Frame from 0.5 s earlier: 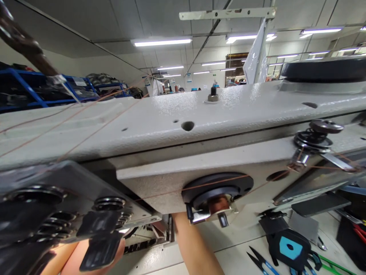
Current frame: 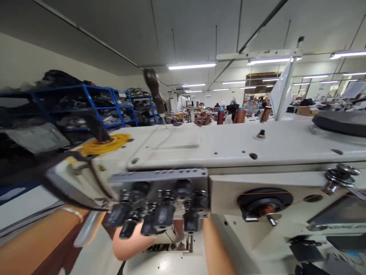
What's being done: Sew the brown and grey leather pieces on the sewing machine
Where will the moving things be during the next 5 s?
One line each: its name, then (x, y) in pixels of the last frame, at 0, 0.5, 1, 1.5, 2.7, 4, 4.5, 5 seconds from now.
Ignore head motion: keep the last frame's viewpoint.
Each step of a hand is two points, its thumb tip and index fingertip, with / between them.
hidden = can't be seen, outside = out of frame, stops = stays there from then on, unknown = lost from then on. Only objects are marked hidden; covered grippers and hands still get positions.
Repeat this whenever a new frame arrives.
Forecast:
dark metal thread snips: hidden (206, 251) outside stops

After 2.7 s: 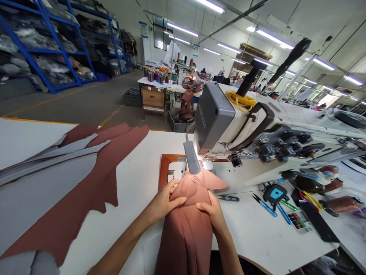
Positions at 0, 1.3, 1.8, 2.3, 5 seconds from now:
left hand: (186, 198)/(185, 186) (187, 194)/(187, 191) (187, 195)/(186, 196) (187, 195)/(188, 193) unknown
right hand: (199, 205)/(195, 191) (191, 181)/(189, 178) (193, 183)/(193, 180) (199, 175)/(192, 175) unknown

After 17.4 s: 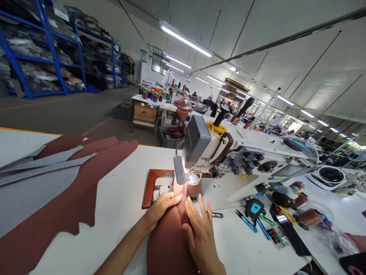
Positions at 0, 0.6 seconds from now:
brown stitched leather piece: (172, 233) (178, 237)
right hand: (184, 221)/(185, 200) (207, 201)/(190, 194)

